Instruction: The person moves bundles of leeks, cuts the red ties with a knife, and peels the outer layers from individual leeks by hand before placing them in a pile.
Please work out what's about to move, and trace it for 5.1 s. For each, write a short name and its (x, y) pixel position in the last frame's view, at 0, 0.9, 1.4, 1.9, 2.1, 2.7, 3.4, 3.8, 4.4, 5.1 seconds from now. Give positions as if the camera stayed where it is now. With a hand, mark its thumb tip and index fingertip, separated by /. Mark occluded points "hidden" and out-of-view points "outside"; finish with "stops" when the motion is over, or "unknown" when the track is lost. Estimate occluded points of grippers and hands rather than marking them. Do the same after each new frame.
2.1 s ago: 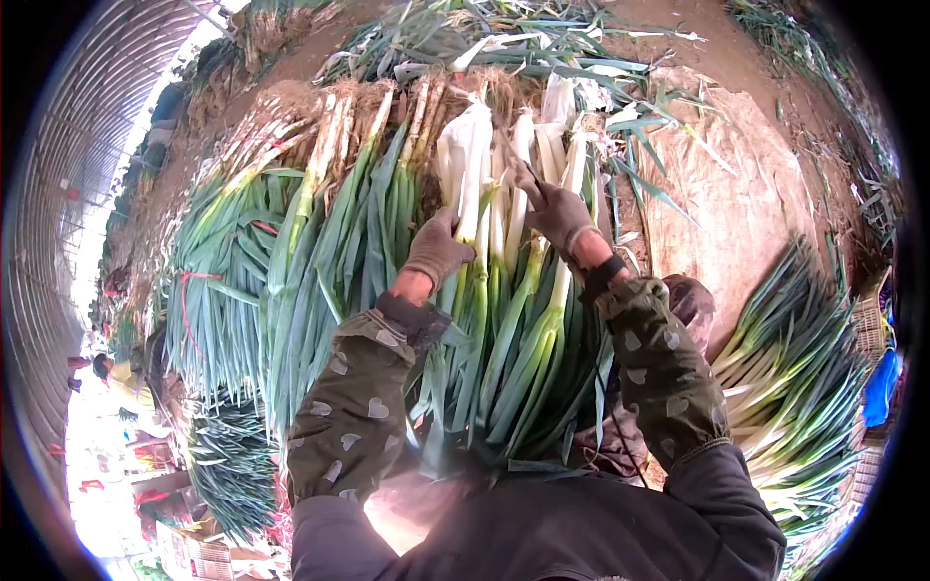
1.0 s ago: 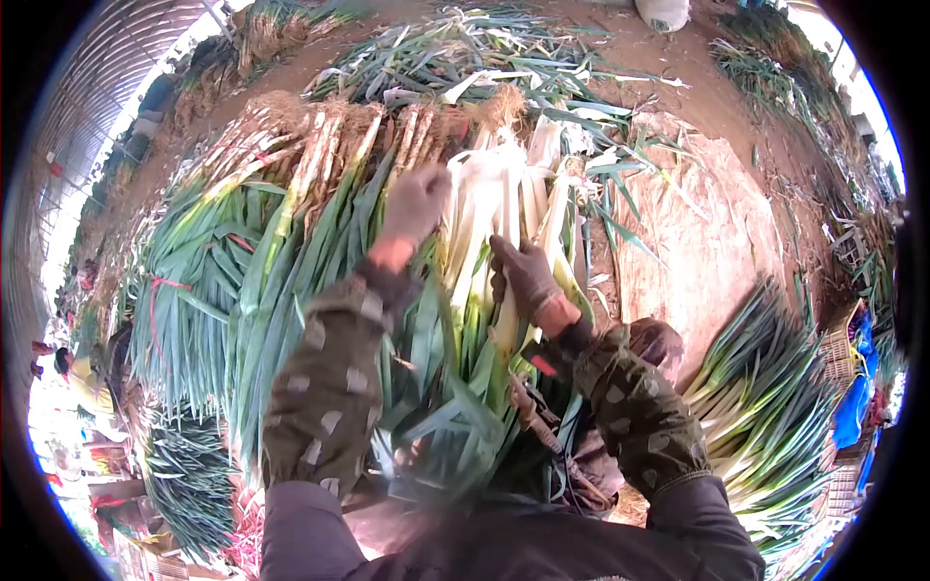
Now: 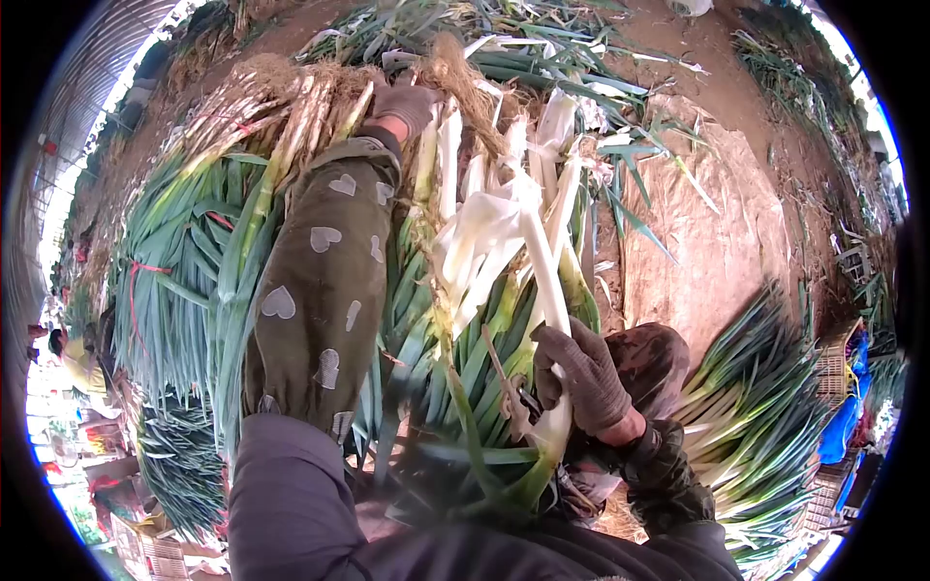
long white-stemmed leek: (557, 327) (558, 359) (641, 326) (634, 339) (619, 333) (516, 373) (493, 367) (518, 373) (471, 376) (784, 461)
peeled leek sheath with leaves: (462, 261) (442, 280) (150, 216) (392, 260) outside hidden hidden hidden hidden hidden
left hand: (427, 115)/(437, 96) (489, 155)/(484, 132) (333, 207)/(337, 186) (431, 205)/(464, 212) unknown
right hand: (549, 330)/(540, 342) (537, 354)/(528, 353) (643, 301)/(625, 298) (646, 312)/(626, 307) (623, 305)/(603, 307) (497, 372)/(498, 369) (466, 367)/(472, 360) (495, 361)/(493, 350) (733, 318)/(819, 295) (739, 471)/(744, 480)

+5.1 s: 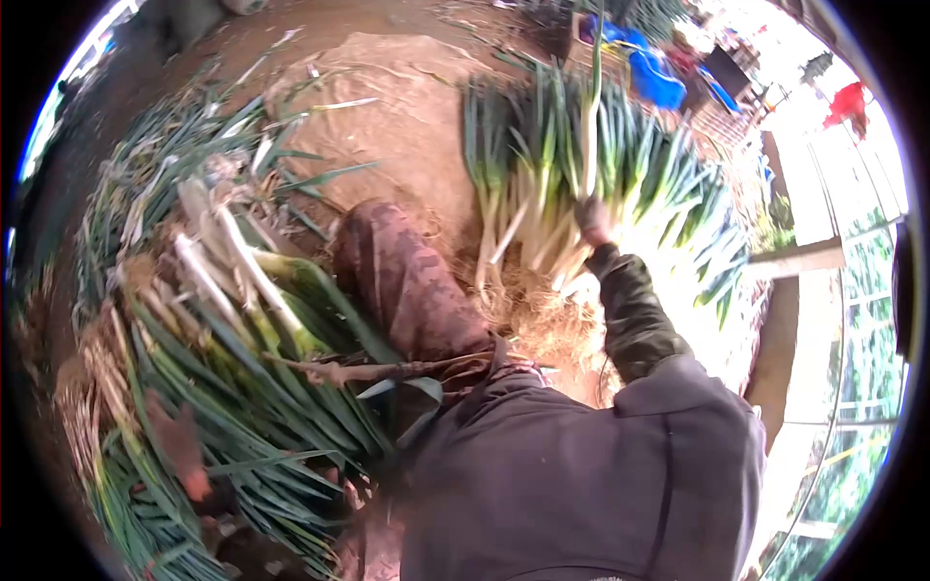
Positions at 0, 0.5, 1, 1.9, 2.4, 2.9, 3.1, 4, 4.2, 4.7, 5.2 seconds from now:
long white-stemmed leek: (590, 138) (578, 182) (548, 184) (258, 248) (416, 86) (483, 174) hidden hidden hidden hidden hidden
pair of leeks: hidden hidden hidden hidden hidden (185, 349) (185, 349) (158, 332) (122, 363) (70, 321) (66, 465)
single green leek leaf: hidden hidden hidden (120, 281) (187, 325) (133, 339) hidden hidden hidden hidden hidden
left hand: (178, 408)/(142, 387) (265, 394)/(239, 372) (270, 394)/(246, 378) (217, 251)/(223, 243) (200, 331)/(199, 324) (158, 363)/(159, 367) (66, 282)/(66, 288) (238, 341)/(229, 342) (231, 333)/(224, 332) (229, 324)/(218, 332) (97, 336)/(93, 334)
right hand: (569, 190)/(587, 187) (561, 225)/(556, 228) (535, 232)/(540, 222) (415, 302)/(391, 278) (465, 199)/(468, 170) (467, 212)/(472, 209) (382, 182)/(384, 166) (227, 258)/(223, 246) (207, 267)/(202, 256) (105, 183)/(111, 168) (133, 135)/(121, 117)

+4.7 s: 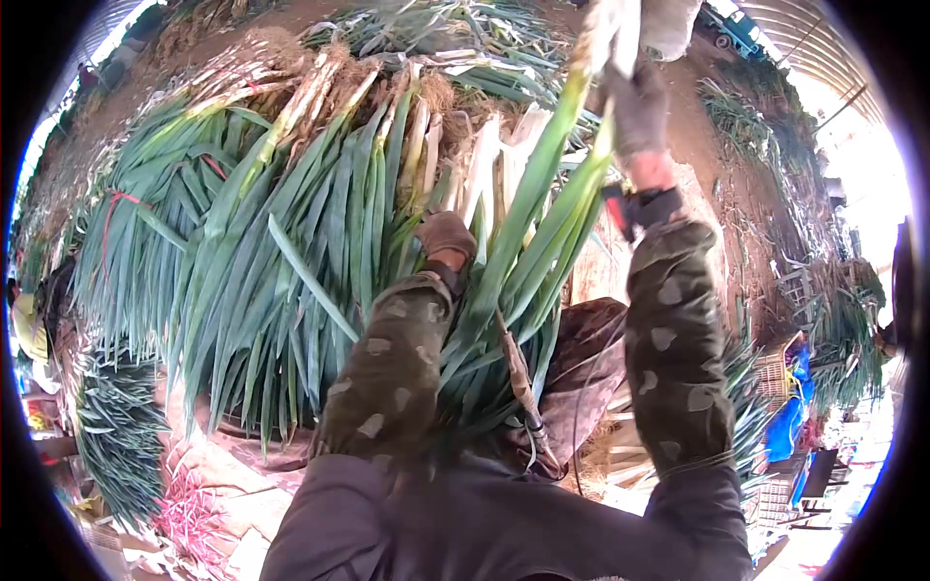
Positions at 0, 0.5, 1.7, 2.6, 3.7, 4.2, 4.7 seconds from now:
pair of leeks: (599, 116) (393, 101) (498, 333) (479, 323) hidden (732, 318) (752, 243)
bunch of peeled leek skins: hidden hidden hidden hidden (266, 140) (276, 286) (475, 8)
left hand: (458, 225)/(441, 215) (449, 96)/(438, 85) outside (349, 2)/outside (353, 70)/(349, 55) (291, 62)/(273, 21) outside
right hand: (606, 66)/(612, 64) (642, 79)/(645, 53) (488, 248)/(477, 179) (485, 244)/(487, 175) (549, 295)/(528, 213) (612, 227)/(608, 194) (613, 238)/(614, 217)

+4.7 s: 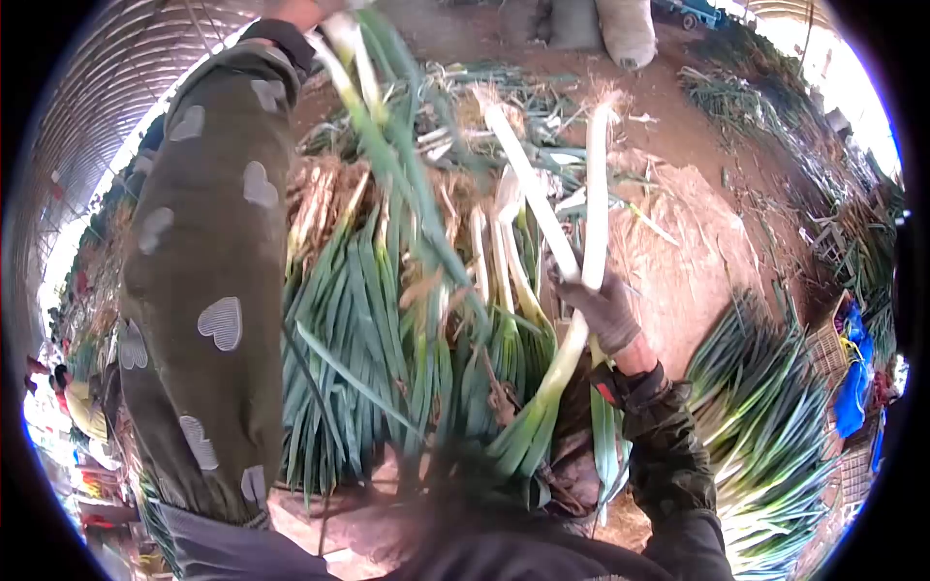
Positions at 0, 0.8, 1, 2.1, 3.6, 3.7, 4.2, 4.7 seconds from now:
pair of leeks: (584, 283) (539, 266) (530, 269) outside (532, 209) (623, 182) (711, 405) (720, 393)
left hand: (402, 85)/(374, 39) (377, 148)/(362, 102) (469, 281)/(460, 222) (359, 48)/(319, 13) (573, 248)/(566, 208) (631, 260)/(616, 198) (432, 346)/(417, 328) (438, 331)/(421, 316)
right hand: (562, 289)/(561, 268) (560, 289)/(566, 268) (534, 286)/(543, 264) unknown

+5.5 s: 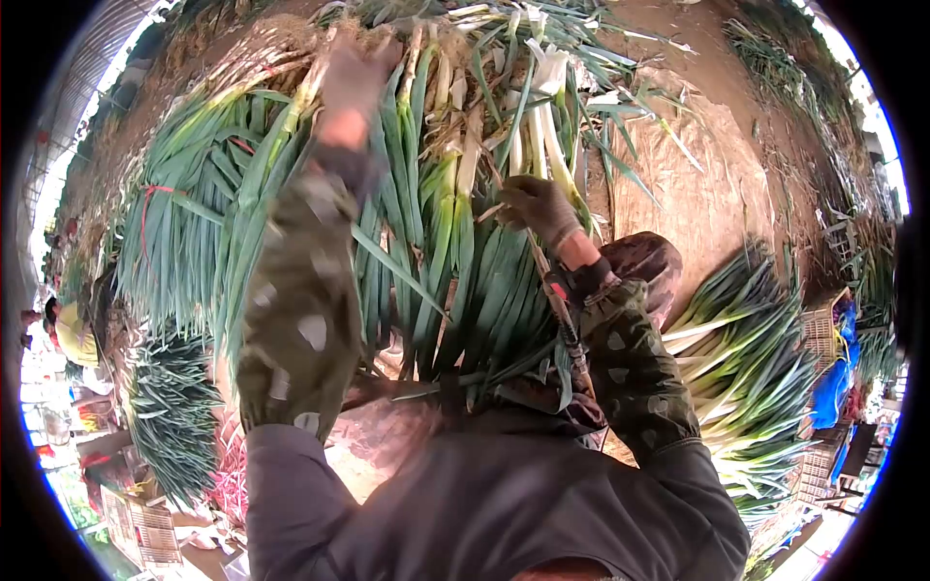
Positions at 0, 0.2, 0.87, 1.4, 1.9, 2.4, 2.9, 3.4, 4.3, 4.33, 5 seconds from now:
second pair of leeks: (462, 203) (462, 205) (458, 188) (483, 156) (500, 130) (497, 165) (565, 115) (637, 156) (640, 201) (640, 203) (574, 253)
peeled leek outer layers: hidden hidden hidden hidden hidden hidden hidden hidden (584, 185) (585, 184) (418, 147)
left hand: (383, 45)/(365, 58) (452, 186)/(447, 189) (454, 213)/(456, 189) (458, 223)/(475, 181) (481, 198)/(462, 166) (520, 220)/(486, 174) (457, 103)/(441, 85) (474, 48)/(465, 45) (532, 92)/(517, 67) (541, 99)/(531, 74) (400, 88)/(396, 79)
right hand: (502, 193)/(500, 194) (471, 194)/(474, 191) (465, 184)/(461, 188) (490, 153)/(491, 154) (526, 140)/(522, 130) (506, 158)/(531, 119) (570, 151)/(585, 85) (620, 229)/(618, 142) (642, 278)/(641, 187) (639, 279)/(639, 187) (615, 331)/(604, 256)

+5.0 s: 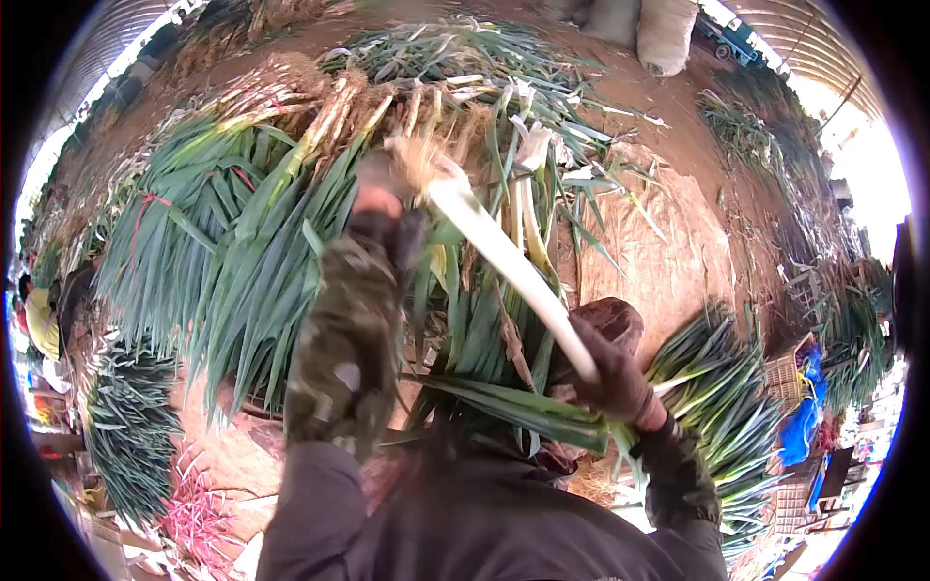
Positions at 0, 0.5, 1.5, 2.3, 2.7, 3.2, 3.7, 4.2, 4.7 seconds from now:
second pair of leeks: (549, 312) (632, 274) (574, 310) (589, 335) (537, 360) (640, 337) (552, 342) (435, 76) (448, 241)
peeled leek outer layers: (414, 211) (451, 130) hidden hidden hidden hidden hidden hidden hidden
left hand: (405, 154)/(403, 144) (450, 163)/(453, 140) (537, 197)/(522, 197) (456, 231)/(487, 159) (427, 257)/(426, 239) (302, 154)/(304, 113) (495, 322)/(513, 289) (348, 156)/(344, 127) (461, 297)/(463, 307)
right hand: (583, 379)/(575, 315) (626, 325)/(648, 270) (588, 372)/(589, 325) (597, 392)/(606, 332) (580, 410)/(578, 356) (646, 391)/(660, 328) (601, 387)/(592, 327) (662, 340)/(689, 310) (474, 332)/(482, 314)

